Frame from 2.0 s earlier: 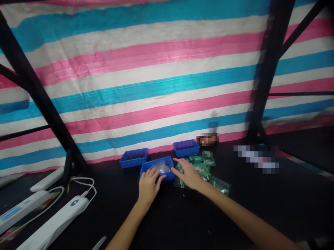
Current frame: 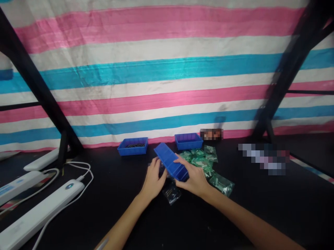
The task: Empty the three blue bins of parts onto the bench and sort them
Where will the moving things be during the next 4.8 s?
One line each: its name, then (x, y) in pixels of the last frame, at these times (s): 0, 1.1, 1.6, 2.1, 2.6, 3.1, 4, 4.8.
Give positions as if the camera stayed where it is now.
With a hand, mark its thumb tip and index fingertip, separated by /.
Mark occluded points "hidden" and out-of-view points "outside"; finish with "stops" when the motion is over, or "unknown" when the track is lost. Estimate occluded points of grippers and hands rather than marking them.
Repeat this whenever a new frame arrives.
blue plastic bin: (171, 162) (160, 143) stops
blue plastic bin: (133, 146) (133, 146) (133, 146) (133, 146) (133, 146) (126, 157) (134, 161) (136, 160)
bunch of clear parts bags: (170, 188) (167, 180) stops
bunch of brass nails: (134, 145) (134, 145) (134, 145) (134, 145) (134, 145) (126, 156) (132, 162) (134, 161)
left hand: (167, 169)/(166, 158) (161, 152)/(164, 149) (162, 147)/(166, 145) (183, 148)/(187, 143) (164, 145)/(163, 138) (137, 170)/(132, 166) (127, 174)/(123, 163) (111, 181)/(113, 181)
right hand: (179, 179)/(175, 162) (196, 147)/(196, 141) (196, 148)/(194, 143) (190, 153)/(189, 150) (188, 155)/(186, 153) (186, 157)/(184, 156) (183, 162)/(181, 161) (181, 165)/(178, 164)

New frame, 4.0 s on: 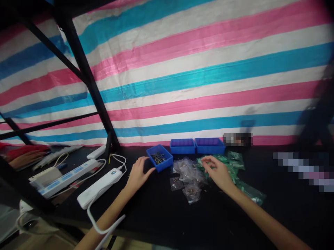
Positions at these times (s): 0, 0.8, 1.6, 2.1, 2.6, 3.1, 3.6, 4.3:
left hand: (154, 168)/(151, 158) (142, 173)/(143, 173) (143, 175)/(142, 176) (147, 177)/(146, 172) (144, 175)/(143, 173) (144, 174)/(144, 175) (143, 173)/(144, 176) (157, 154)/(155, 148)
right hand: (204, 163)/(202, 162) (202, 166)/(199, 164) (201, 170)/(197, 167) (201, 170)/(197, 168) (200, 172)/(196, 170) (199, 173)/(195, 171) stops

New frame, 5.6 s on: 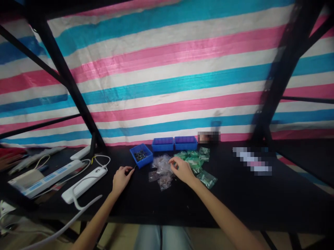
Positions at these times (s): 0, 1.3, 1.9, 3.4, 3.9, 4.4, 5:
blue plastic bin: (141, 155) (140, 155) (136, 156) (143, 165) (141, 165) (142, 163) (152, 150)
bunch of brass nails: (140, 156) (141, 156) (137, 158) hidden hidden hidden (148, 176)
left hand: (133, 169)/(132, 169) (134, 150)/(134, 149) (132, 164)/(125, 157) (146, 172)/(143, 161) (146, 173)/(145, 163) (144, 171)/(142, 162) (149, 176)/(145, 163)
right hand: (173, 165)/(169, 163) (157, 161)/(155, 159) (137, 158)/(140, 155) (143, 179)/(149, 163) (140, 178)/(146, 161) (142, 175)/(147, 160) (150, 162)/(160, 151)

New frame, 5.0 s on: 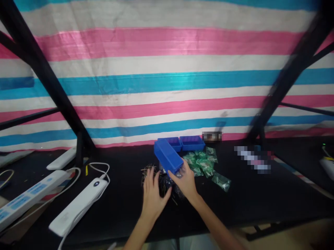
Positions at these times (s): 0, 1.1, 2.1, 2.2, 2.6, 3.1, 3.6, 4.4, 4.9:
blue plastic bin: (168, 156) (141, 149) (145, 147) stops
bunch of brass nails: (159, 182) (152, 180) stops
green parts bag: (221, 182) (221, 182) (224, 180) (225, 179) (200, 161) (185, 154) (191, 154) (194, 150) (194, 153)
left hand: (168, 186)/(161, 171) (149, 156)/(150, 153) (150, 150)/(152, 149) (153, 149)/(154, 145) (194, 157)/(193, 155) (182, 156)/(182, 156) (181, 155)/(181, 157) (179, 154)/(181, 159) (179, 155)/(179, 160)
right hand: (170, 172)/(178, 157) (223, 178)/(219, 174) (223, 182)/(223, 174) (226, 178)/(225, 171) (202, 159)/(200, 157) (188, 156)/(187, 156) (193, 150)/(193, 152) (198, 150)/(199, 145) (198, 150)/(198, 151)

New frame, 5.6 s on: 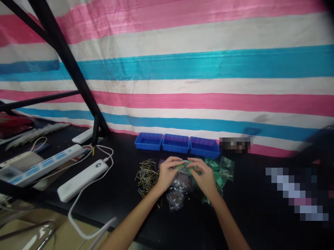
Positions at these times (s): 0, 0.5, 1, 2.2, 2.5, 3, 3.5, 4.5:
green parts bag: (182, 167) (207, 158) (201, 148) (201, 148) (201, 148) (201, 148) (201, 148) hidden
green parts bag: (226, 168) hidden hidden (226, 163) (209, 157) (185, 164) (185, 162) (204, 149)
left hand: (183, 166)/(185, 163) (173, 158)/(178, 163) (179, 161)/(180, 169) (178, 162)/(179, 169) (183, 164)/(181, 158) (183, 168)/(183, 166) (182, 165)/(181, 167) (178, 162)/(179, 161)
right hand: (190, 168)/(187, 168) (211, 157)/(212, 163) (213, 160)/(214, 155) (221, 163)/(228, 155) (210, 158)/(212, 151) (187, 169)/(189, 163) (187, 167)/(187, 163) (212, 159)/(212, 153)

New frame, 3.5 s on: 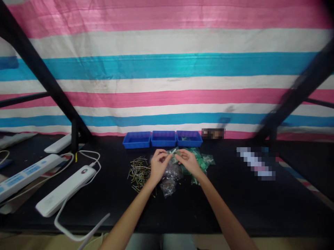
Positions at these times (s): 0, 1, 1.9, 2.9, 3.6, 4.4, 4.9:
green parts bag: (174, 153) (188, 139) (188, 139) (188, 139) hidden hidden hidden
green parts bag: hidden hidden (190, 148) (174, 154) (190, 142) (187, 138) (187, 138)
green parts bag: hidden hidden hidden hidden hidden (192, 154) (181, 154)
left hand: (171, 155)/(171, 158) (167, 153)/(168, 153) (168, 154)/(169, 152) (173, 157)/(170, 152) (167, 154)/(166, 150) (167, 154)/(167, 150) (174, 158)/(172, 150)
right hand: (176, 156)/(176, 153) (196, 147)/(196, 142) (190, 149)/(193, 142) (177, 157)/(177, 154) (197, 146)/(196, 144) (193, 152)/(192, 151) (187, 147)/(185, 147)

